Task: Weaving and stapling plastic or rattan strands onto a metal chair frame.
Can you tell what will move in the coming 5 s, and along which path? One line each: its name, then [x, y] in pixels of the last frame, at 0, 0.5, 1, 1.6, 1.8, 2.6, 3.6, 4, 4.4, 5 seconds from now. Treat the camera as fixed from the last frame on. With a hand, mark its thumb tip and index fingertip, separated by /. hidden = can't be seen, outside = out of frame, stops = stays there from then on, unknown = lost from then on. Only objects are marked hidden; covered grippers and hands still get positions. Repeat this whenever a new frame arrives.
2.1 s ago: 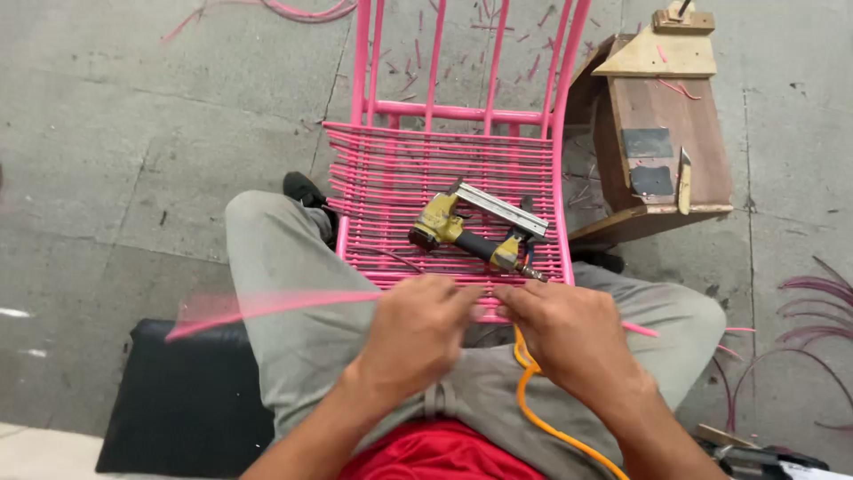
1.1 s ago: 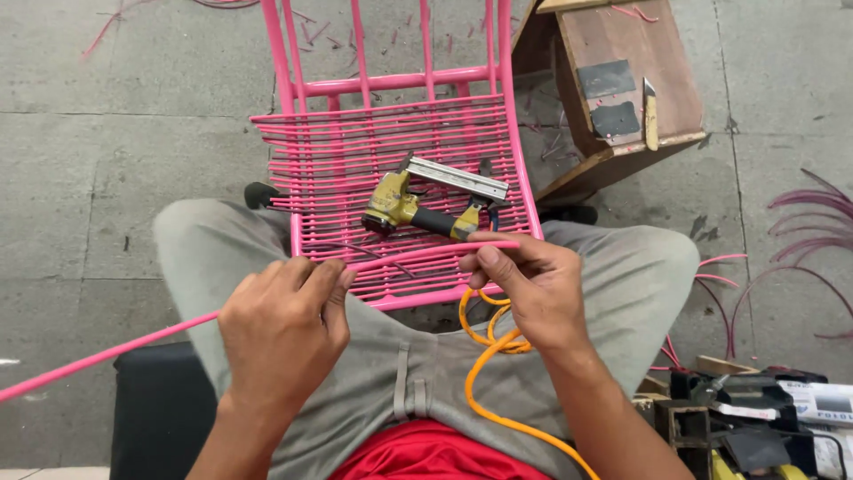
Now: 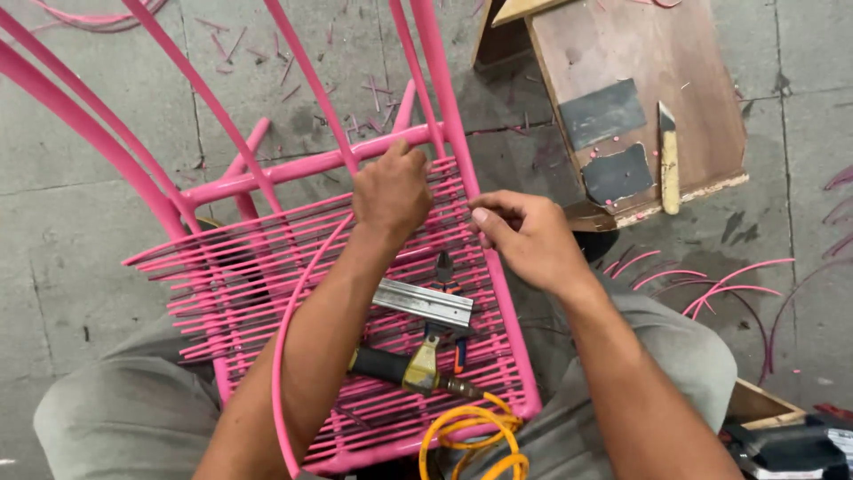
pink metal chair frame: [333, 240] [329, 234] [336, 244] [336, 244] [336, 244] [336, 244] [336, 244] [334, 272] stops
yellow pneumatic staple gun with orange hose: [404, 344] [404, 344] [368, 332] [394, 374] [394, 374] [394, 374] [394, 374] [394, 374] [400, 363] [449, 369]
long pink plastic strand: [293, 291] [314, 284] outside outside outside outside outside [283, 313] [291, 312] [305, 303]
thin dark purple strand: [349, 415] [349, 415] [349, 415] [327, 388] [346, 392] [330, 478] [415, 294] [344, 252] [344, 259] [360, 249]
left hand: [428, 163]/[421, 167] [422, 164]/[420, 167] [227, 243]/[224, 232] [172, 478]/[171, 466] outside [257, 441]/[274, 419] [414, 320]/[410, 311] [441, 186]/[436, 183] [436, 191]/[427, 192] [428, 195]/[423, 197]
right hand: [478, 214]/[470, 203] [482, 215]/[473, 202] [358, 371]/[372, 372] [354, 448]/[371, 422] [369, 438]/[375, 425] outside [432, 302]/[426, 291] [437, 310]/[431, 298] [378, 415]/[376, 363] [455, 422]/[452, 335]

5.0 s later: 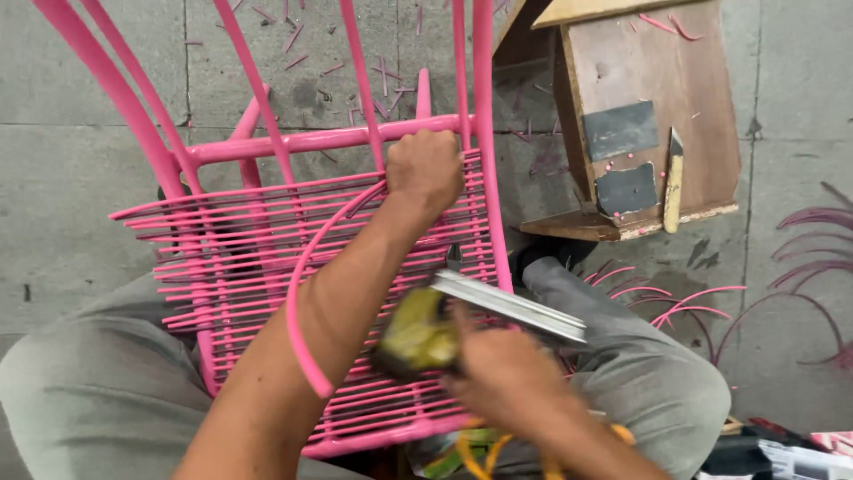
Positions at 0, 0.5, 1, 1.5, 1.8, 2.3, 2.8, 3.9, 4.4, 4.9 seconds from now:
yellow pneumatic staple gun with orange hose: [460, 333] [531, 193] [524, 187] [527, 185] [527, 185] [528, 192] [560, 252] [419, 207] stops
long pink plastic strand: [307, 251] [329, 243] [337, 239] [334, 238] [332, 237] [316, 243] [286, 245] [302, 177] stops
thin dark purple strand: [367, 203] [370, 204] [372, 199] [374, 197] [373, 195] [364, 203] [326, 230] [288, 197] stops
left hand: [452, 157]/[445, 158] [448, 159]/[448, 157] [452, 157]/[452, 154] [452, 156]/[452, 153] [452, 158]/[450, 154] [438, 161]/[440, 159] [413, 180]/[412, 183] [373, 160]/[375, 160] stops
right hand: [462, 383]/[464, 301] [500, 214]/[499, 199] [499, 211]/[496, 194] [500, 211]/[495, 195] [500, 210]/[495, 195] [509, 213]/[518, 217] [526, 276]/[528, 245] [396, 236]/[399, 212] stops

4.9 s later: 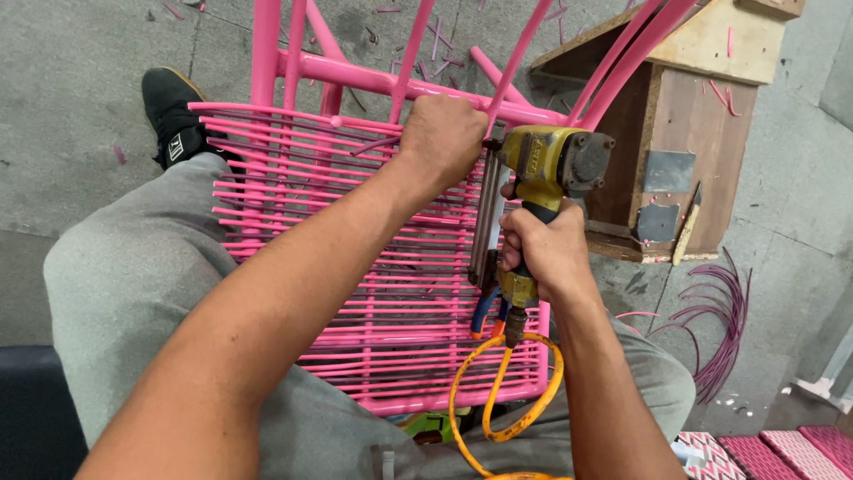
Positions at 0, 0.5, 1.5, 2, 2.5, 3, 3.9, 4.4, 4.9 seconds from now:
pink metal chair frame: [386, 193] [388, 192] [423, 191] [425, 194] [426, 195] [432, 172] [448, 182] [470, 172] [479, 172]
yellow pneumatic staple gun with orange hose: [537, 195] [532, 200] [480, 170] [471, 168] [465, 164] [492, 195] [420, 193] [381, 146] [382, 140]
long pink plastic strand: [380, 127] [376, 121] [328, 90] [340, 90] [343, 87] [434, 98] [391, 89] [538, 115] [543, 116]
thin dark purple strand: [375, 145] [380, 142] [299, 110] [309, 111] [312, 109] [286, 93] [178, 49] [232, 21] [241, 18]
left hand: [468, 135]/[464, 134] [472, 129]/[468, 133] [403, 95]/[397, 98] [408, 94]/[407, 94] [408, 91]/[408, 92] [396, 83]/[393, 89] [299, 61]/[287, 40] [336, 69]/[328, 24] [342, 68]/[332, 16]
right hand: [504, 217]/[504, 194] [505, 218]/[507, 214] [447, 195]/[449, 163] [435, 194]/[437, 163] [431, 188]/[434, 159] [453, 211]/[463, 215] [384, 215]/[400, 212] [345, 170]/[351, 140] [350, 165]/[353, 137]

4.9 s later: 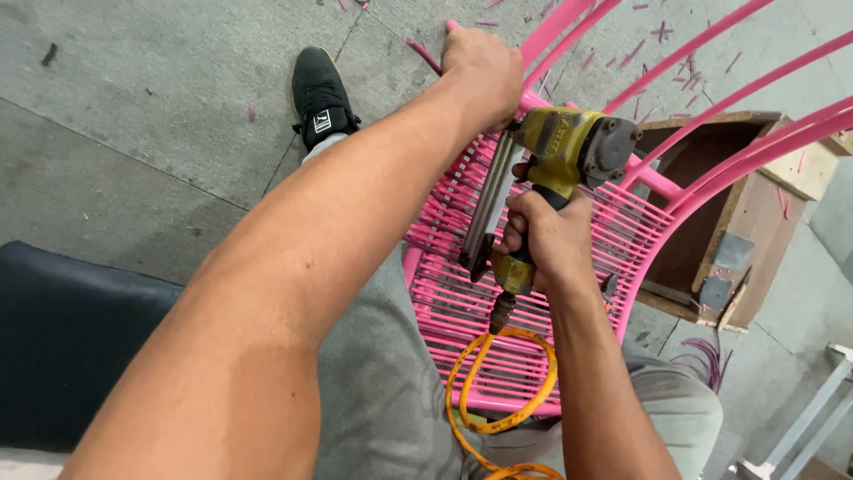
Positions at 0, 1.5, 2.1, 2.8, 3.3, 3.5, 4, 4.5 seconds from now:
pink metal chair frame: [540, 227] [533, 220] [532, 194] stops
yellow pneumatic staple gun with orange hose: [546, 187] [519, 346] [743, 450] outside [604, 410] [598, 389] [594, 390] [601, 393]
long pink plastic strand: [626, 197] [560, 140] stops
thin dark purple strand: [424, 56] [327, 91] [524, 326] outside [549, 441] [546, 436] [547, 433] [538, 403]
left hand: [493, 118]/[495, 77] [442, 112]/[427, 99] [519, 346]/[532, 310] outside/[605, 453] [555, 469]/[551, 409] [551, 462]/[550, 405] [553, 460]/[548, 403] [540, 444]/[523, 385]
right hand: [514, 199]/[515, 177] [501, 384]/[528, 318] [736, 460]/outside outside outside outside outside outside/[707, 466]

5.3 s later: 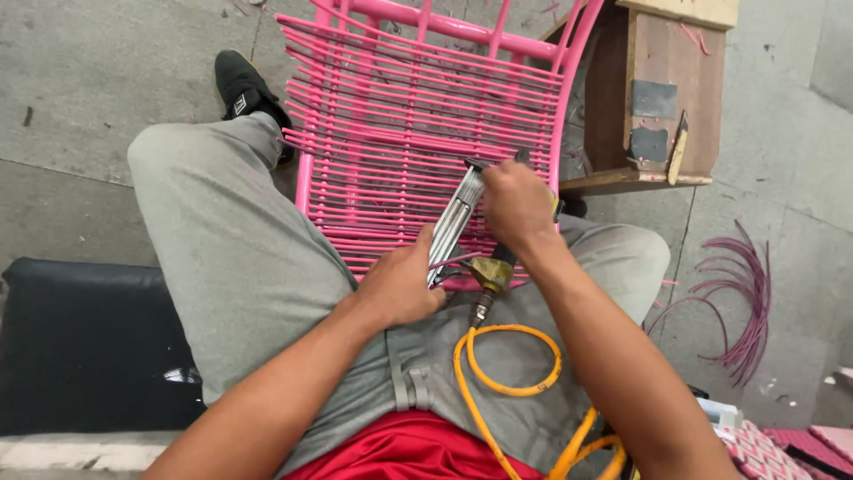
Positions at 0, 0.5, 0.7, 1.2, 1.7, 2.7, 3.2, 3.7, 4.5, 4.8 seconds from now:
yellow pneumatic staple gun with orange hose: [485, 227] [482, 232] [479, 231] [502, 231] [579, 285] [611, 290] [616, 289] [619, 286] [604, 282] [593, 276]
thin dark purple strand: [456, 260] [454, 261] [456, 263] [448, 253] [526, 258] [596, 193] [601, 203] [602, 208] [503, 230] [501, 158]
silver strip of staples: [480, 184] [471, 195] [468, 198] hidden hidden hidden hidden hidden hidden hidden
left hand: [439, 296]/[425, 222] [434, 295]/[426, 221] [431, 296]/[424, 221] [436, 293]/[443, 225] [541, 272]/[521, 239] [598, 227]/[576, 216] [597, 231]/[578, 221] [603, 236]/[573, 231] [511, 220]/[511, 232] [483, 170]/[480, 183]
right hand: [491, 184]/[489, 182] [483, 192]/[488, 184] [475, 194]/[478, 190] [548, 250]/[544, 278] [612, 279]/[601, 284] [628, 284]/[617, 284] [636, 284]/[624, 291] [639, 278]/[622, 293] [626, 279]/[617, 294] [610, 276]/[604, 283]

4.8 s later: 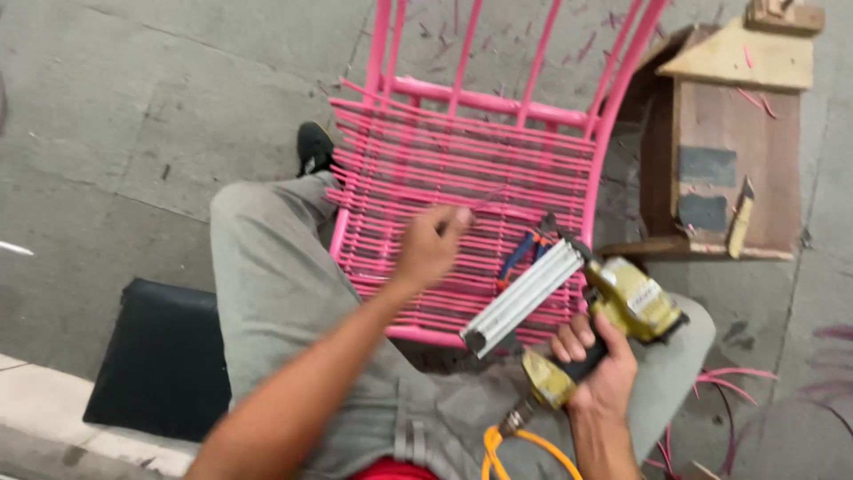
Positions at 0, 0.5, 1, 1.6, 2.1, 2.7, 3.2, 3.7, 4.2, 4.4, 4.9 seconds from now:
yellow pneumatic staple gun with orange hose: [586, 317] [578, 307] [574, 306] [571, 307] [577, 304] [576, 302] [516, 264] [411, 123] [401, 116] stops
long pink plastic strand: [467, 120] [476, 132] [481, 136] [482, 137] [477, 137] [481, 138] [493, 138] [553, 127] stops
thin dark purple strand: [485, 200] [287, 109] [285, 98] [288, 125] [283, 119] [285, 118] [300, 100] [322, 100] [332, 96] stops
left hand: [465, 210]/[468, 222] [371, 105]/[379, 91] [381, 108]/[379, 102] [384, 120]/[384, 105] [368, 109]/[365, 109] [371, 117]/[350, 109] [374, 116]/[366, 101] [383, 102]/[380, 96] [387, 93]/[388, 88] stops
right hand: [604, 318]/[597, 325] [594, 308]/[585, 323] [585, 309]/[578, 312] [583, 307]/[576, 309] [584, 306]/[577, 311] [587, 303]/[576, 307] [510, 266]/[509, 275] [397, 135]/[401, 130] [386, 129]/[390, 126] stops

